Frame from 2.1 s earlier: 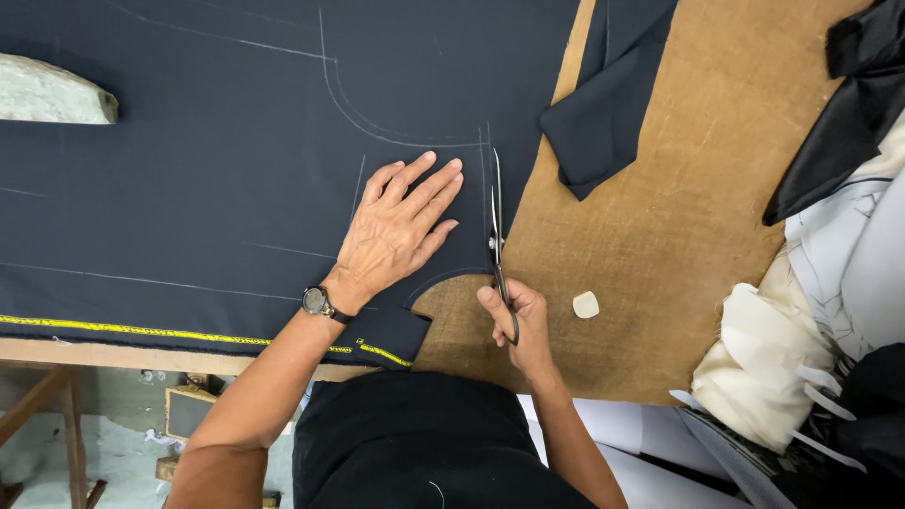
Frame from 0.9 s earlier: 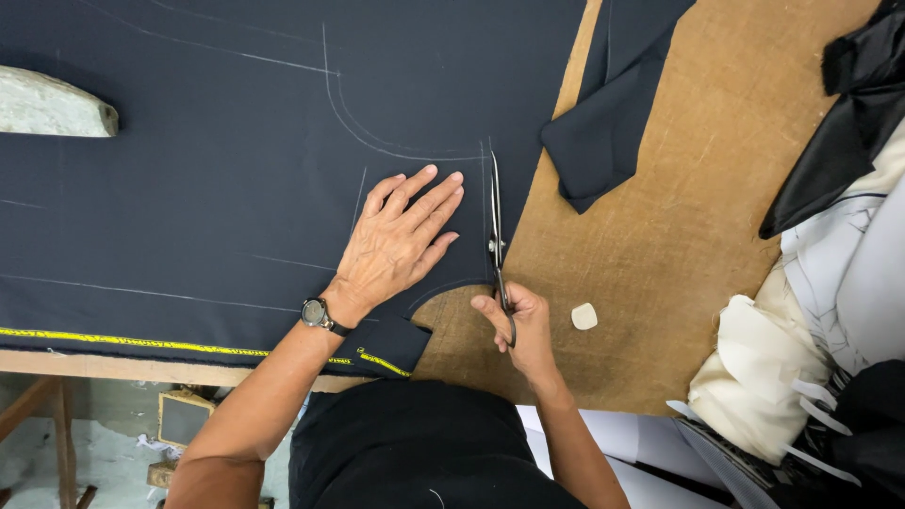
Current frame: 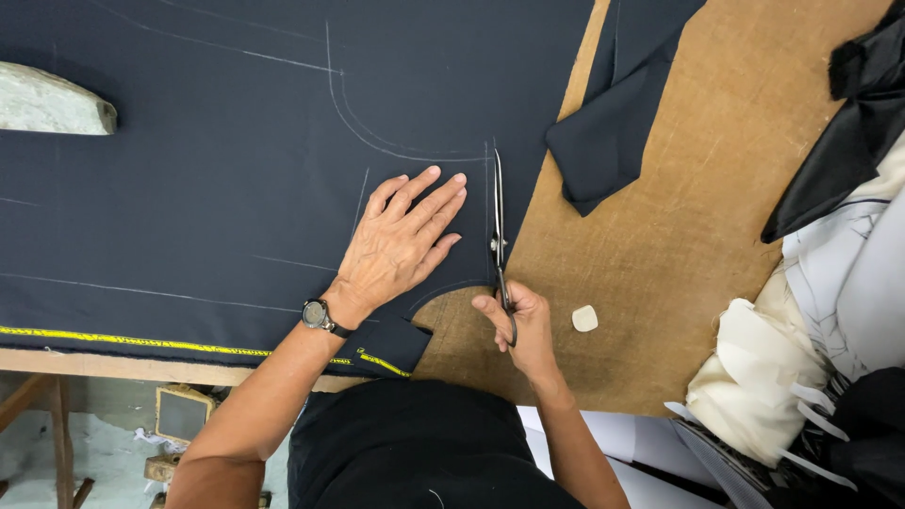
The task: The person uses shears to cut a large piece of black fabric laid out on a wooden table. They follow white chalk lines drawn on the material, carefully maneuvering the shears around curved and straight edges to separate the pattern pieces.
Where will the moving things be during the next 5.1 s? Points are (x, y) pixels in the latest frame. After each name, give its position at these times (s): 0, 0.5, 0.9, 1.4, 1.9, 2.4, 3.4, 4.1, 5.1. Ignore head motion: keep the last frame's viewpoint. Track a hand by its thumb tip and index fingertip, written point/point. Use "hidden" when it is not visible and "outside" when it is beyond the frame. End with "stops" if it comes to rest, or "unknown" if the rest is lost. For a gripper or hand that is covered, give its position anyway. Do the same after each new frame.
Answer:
metal tailor's shears with black handles: (499, 246) (524, 252) (559, 211) (584, 160) (589, 139) (583, 142) (580, 146) (565, 154) (544, 159)
left hand: (457, 233)/(465, 193) (473, 238)/(481, 203) (481, 230)/(486, 200) (479, 227)/(486, 197) (477, 221)/(485, 195) (475, 220)/(485, 196) (475, 221)/(484, 197) (471, 225)/(484, 199) (454, 219)/(441, 175)
right hand: (473, 297)/(495, 318) (538, 289)/(541, 320) (597, 235)/(611, 263) (634, 194)/(658, 186) (645, 178)/(691, 116) (634, 176)/(680, 121) (629, 183)/(676, 124) (614, 198)/(656, 134) (594, 203)/(626, 181)

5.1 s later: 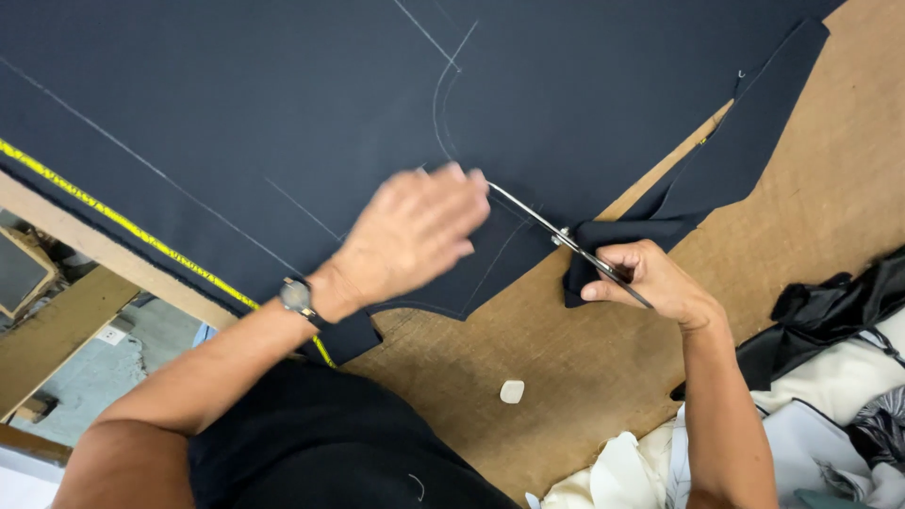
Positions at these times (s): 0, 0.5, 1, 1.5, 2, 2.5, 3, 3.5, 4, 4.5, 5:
metal tailor's shears with black handles: (561, 238) (549, 233) (537, 228) (532, 229) (523, 225) (516, 227) (503, 219) (499, 221) (488, 221) (480, 225) (473, 218)
left hand: (474, 248)/(491, 205) (436, 206)/(436, 126) (434, 208)/(435, 128) (430, 208)/(433, 130) (429, 207)/(431, 129) (428, 208)/(430, 128) (428, 207)/(428, 124) (427, 207)/(427, 125) (422, 207)/(422, 121) (400, 108)/(431, 83) (405, 98)/(432, 70)
right hand: (581, 298)/(616, 295) (560, 292)/(617, 283) (547, 285)/(605, 279) (533, 293)/(592, 286) (524, 283)/(578, 284) (512, 286)/(562, 296) (499, 278)/(553, 289) (494, 281)/(540, 297) (477, 280)/(502, 299) (468, 279)/(507, 302) (455, 273)/(496, 299)

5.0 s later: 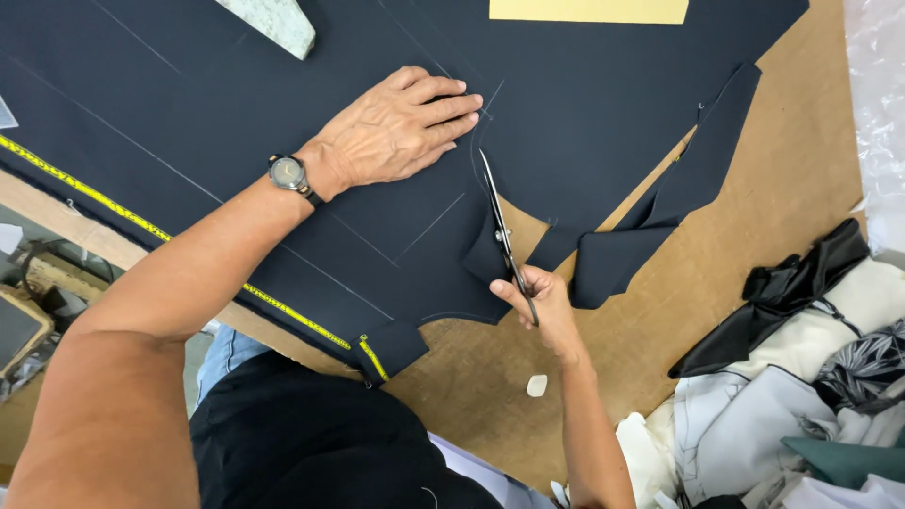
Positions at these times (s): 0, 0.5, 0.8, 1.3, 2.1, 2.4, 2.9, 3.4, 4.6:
metal tailor's shears with black handles: (503, 235) (494, 237) (486, 238) (477, 235) (475, 234) (473, 236) (472, 232) (457, 232) (441, 227)
left hand: (454, 143)/(475, 119) (456, 141)/(474, 115) (450, 140)/(474, 116) (454, 139)/(478, 115) (450, 142)/(475, 117) (450, 144)/(477, 117) (452, 144)/(476, 119) (453, 139)/(476, 117) (438, 120)/(472, 117)
right hand: (492, 282)/(530, 301) (478, 284)/(520, 306) (471, 281)/(498, 309) (457, 280)/(472, 305) (454, 281)/(468, 305) (453, 280)/(465, 306) (444, 278)/(464, 302) (422, 275)/(442, 305) (400, 259)/(407, 290)

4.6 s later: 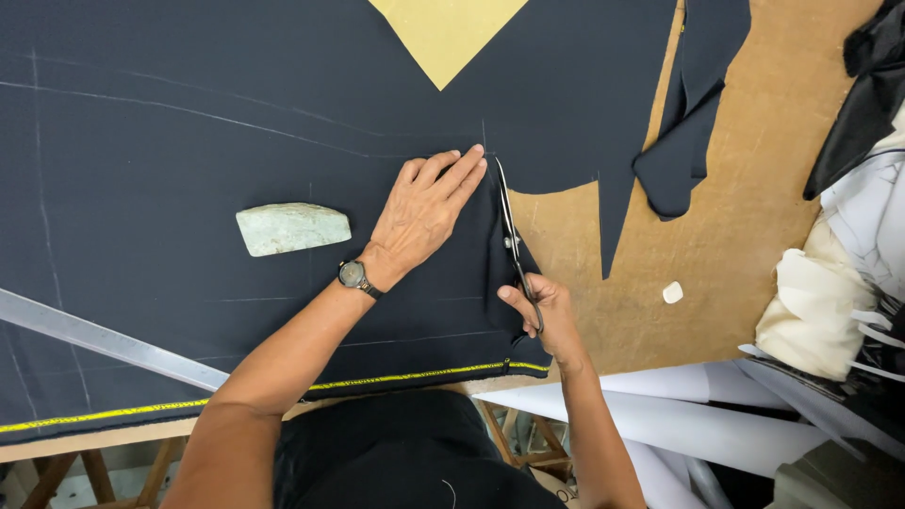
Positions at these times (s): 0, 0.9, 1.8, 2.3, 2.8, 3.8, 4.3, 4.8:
metal tailor's shears with black handles: (512, 243) (510, 239) (493, 251) (494, 241) (495, 236) (492, 231) stops
right hand: (500, 289)/(521, 308) (496, 289)/(519, 306) (501, 287)/(497, 323) (486, 277)/(482, 311) (477, 272)/(477, 307) (472, 267)/(478, 301) (468, 264)/(477, 297) (471, 259)/(477, 296)

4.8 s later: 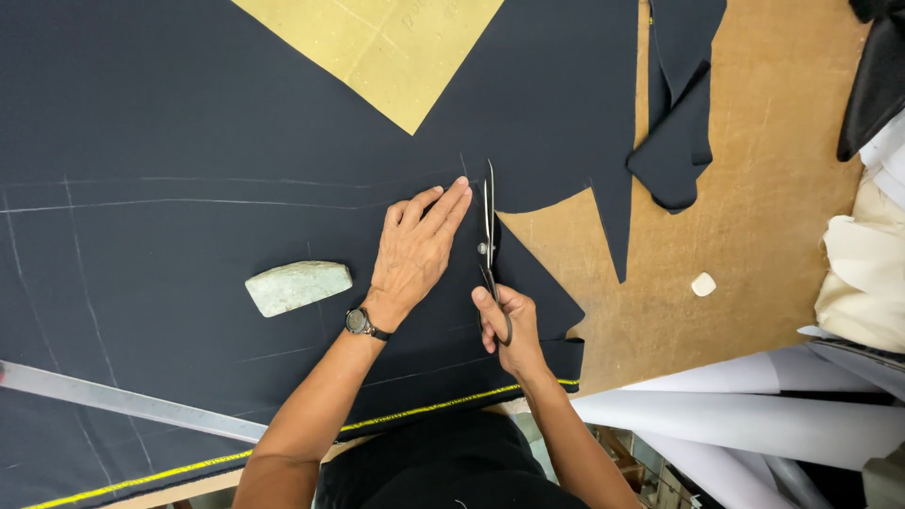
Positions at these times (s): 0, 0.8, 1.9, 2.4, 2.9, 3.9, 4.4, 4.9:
metal tailor's shears with black handles: (488, 249) (485, 250) (557, 188) (557, 137) (561, 125) stops
left hand: (449, 220)/(469, 194) (446, 216)/(467, 182) (495, 218)/(487, 191) (489, 216)/(483, 187) stops
right hand: (473, 286)/(485, 322) (465, 295)/(481, 322) (589, 196)/(617, 214) (607, 152)/(632, 140) (617, 144)/(644, 122) stops

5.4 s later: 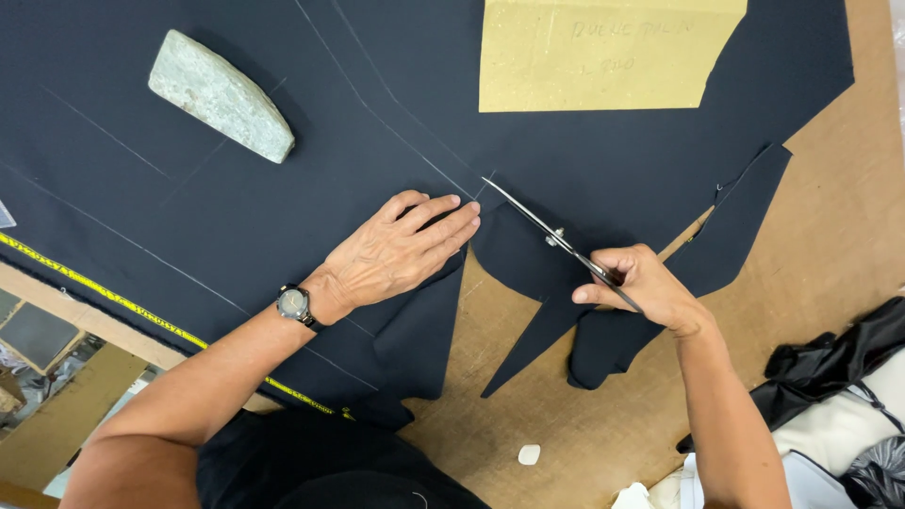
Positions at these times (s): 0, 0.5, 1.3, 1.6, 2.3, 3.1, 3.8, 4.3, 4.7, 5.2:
metal tailor's shears with black handles: (556, 238) (553, 234) (543, 228) (530, 215) (516, 203) (497, 187) (478, 173) (468, 171) (466, 169) (451, 165)
left hand: (456, 245)/(478, 223) (453, 246)/(478, 223) (448, 249)/(477, 226) (444, 249)/(480, 227) (443, 252)/(478, 232) (445, 256)/(477, 234) (449, 255)/(472, 236) (449, 258)/(461, 245) (339, 222)/(364, 199) (99, 93)/(96, 68)
right hand: (572, 295)/(609, 300) (566, 295)/(603, 298) (556, 291)/(597, 292) (543, 277)/(584, 279) (530, 266)/(573, 267) (510, 247)/(548, 253) (489, 238)/(527, 247) (476, 238)/(514, 248) (471, 229)/(505, 246) (454, 225)/(486, 246)

